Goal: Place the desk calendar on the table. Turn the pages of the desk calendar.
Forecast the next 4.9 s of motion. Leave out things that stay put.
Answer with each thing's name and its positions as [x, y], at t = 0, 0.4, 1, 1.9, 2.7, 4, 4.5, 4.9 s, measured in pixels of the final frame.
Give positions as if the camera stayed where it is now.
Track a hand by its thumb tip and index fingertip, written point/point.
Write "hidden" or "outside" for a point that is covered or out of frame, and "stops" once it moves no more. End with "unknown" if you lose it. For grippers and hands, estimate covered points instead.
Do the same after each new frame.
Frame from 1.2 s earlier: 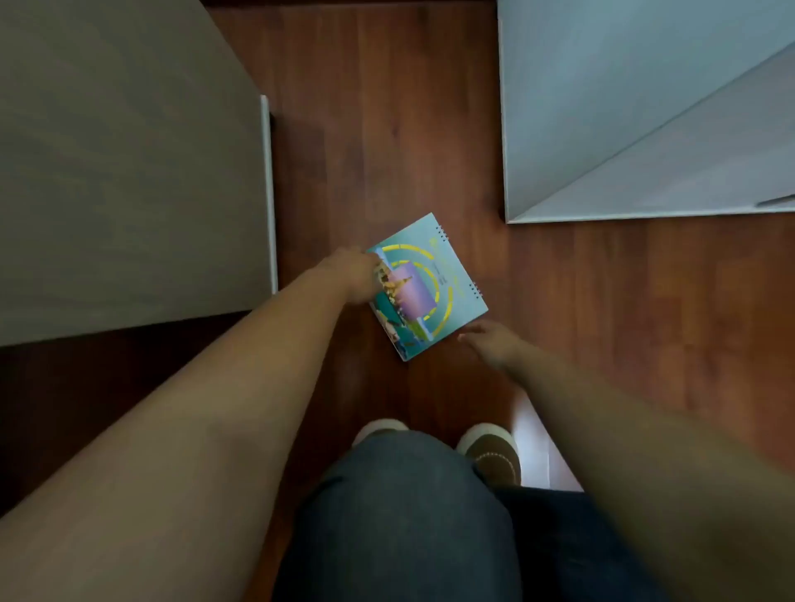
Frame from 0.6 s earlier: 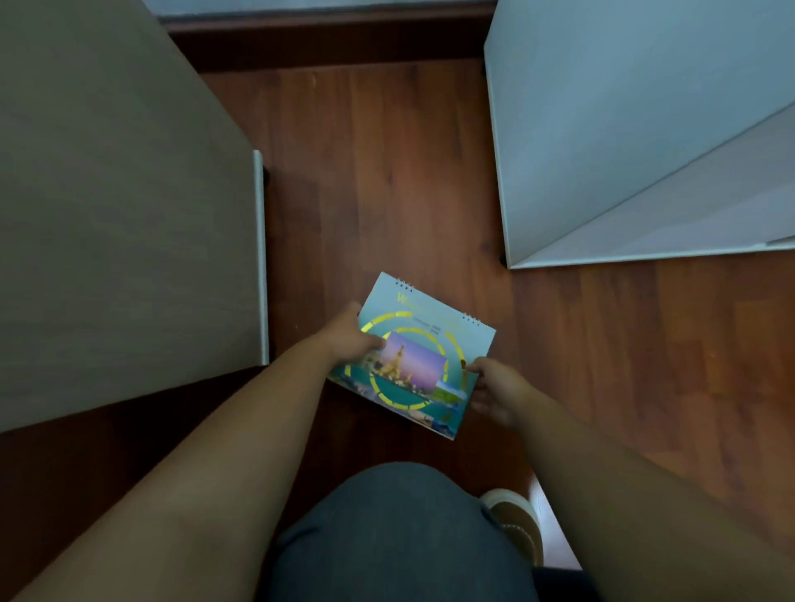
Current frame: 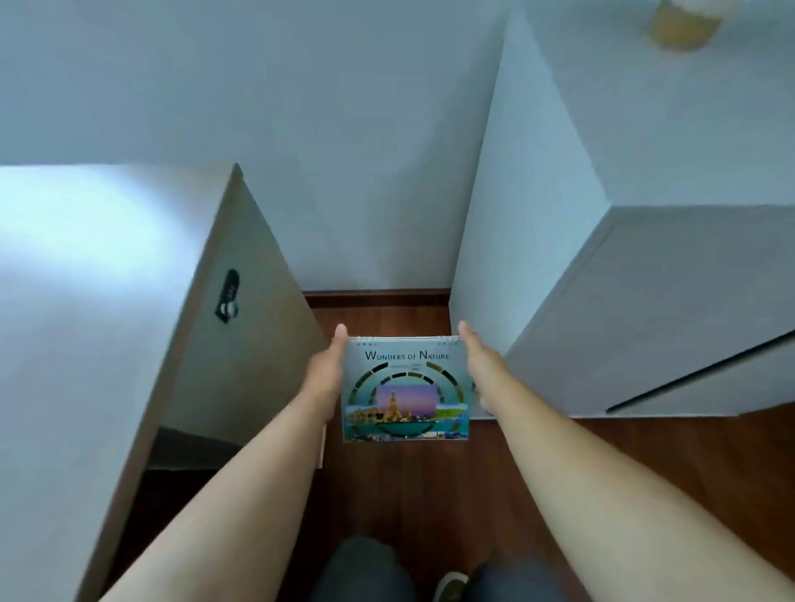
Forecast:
spiral-bound desk calendar: [406, 389] [296, 248] hidden hidden outside hidden hidden hidden
left hand: [346, 321]/[362, 355] [107, 123]/[142, 209] unknown
right hand: [459, 325]/[445, 353] [385, 65]/[380, 135] unknown

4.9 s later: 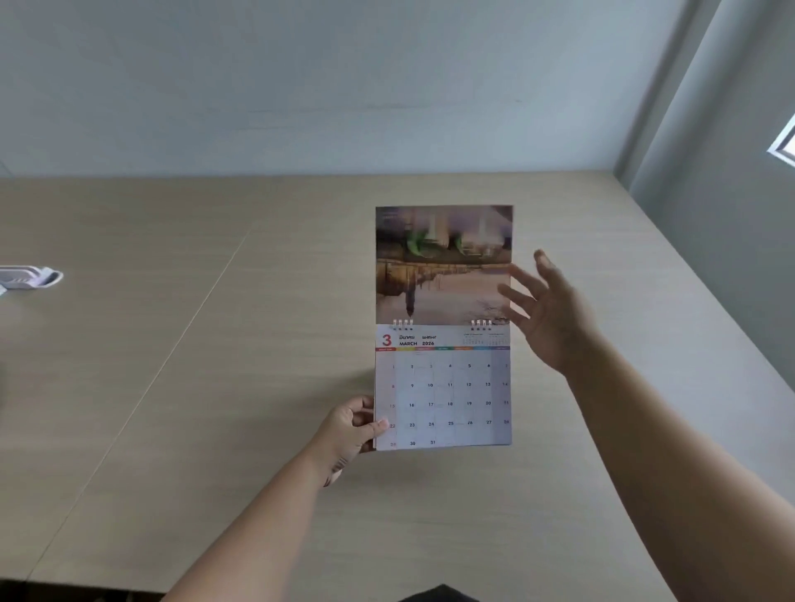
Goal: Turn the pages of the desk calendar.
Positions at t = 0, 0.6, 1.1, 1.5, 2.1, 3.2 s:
spiral-bound desk calendar: [443, 384] [450, 385] [443, 386] [444, 360] [441, 358] [446, 283]
left hand: [387, 425]/[388, 413] [415, 424]/[396, 400] [390, 409]/[400, 408] [363, 330]/[389, 341] [379, 325]/[380, 334] [402, 253]/[396, 263]
right hand: [534, 261]/[524, 250] [508, 400]/[500, 394] [557, 257]/[528, 250] [539, 326]/[522, 329] [512, 312]/[503, 326] [495, 252]/[507, 260]

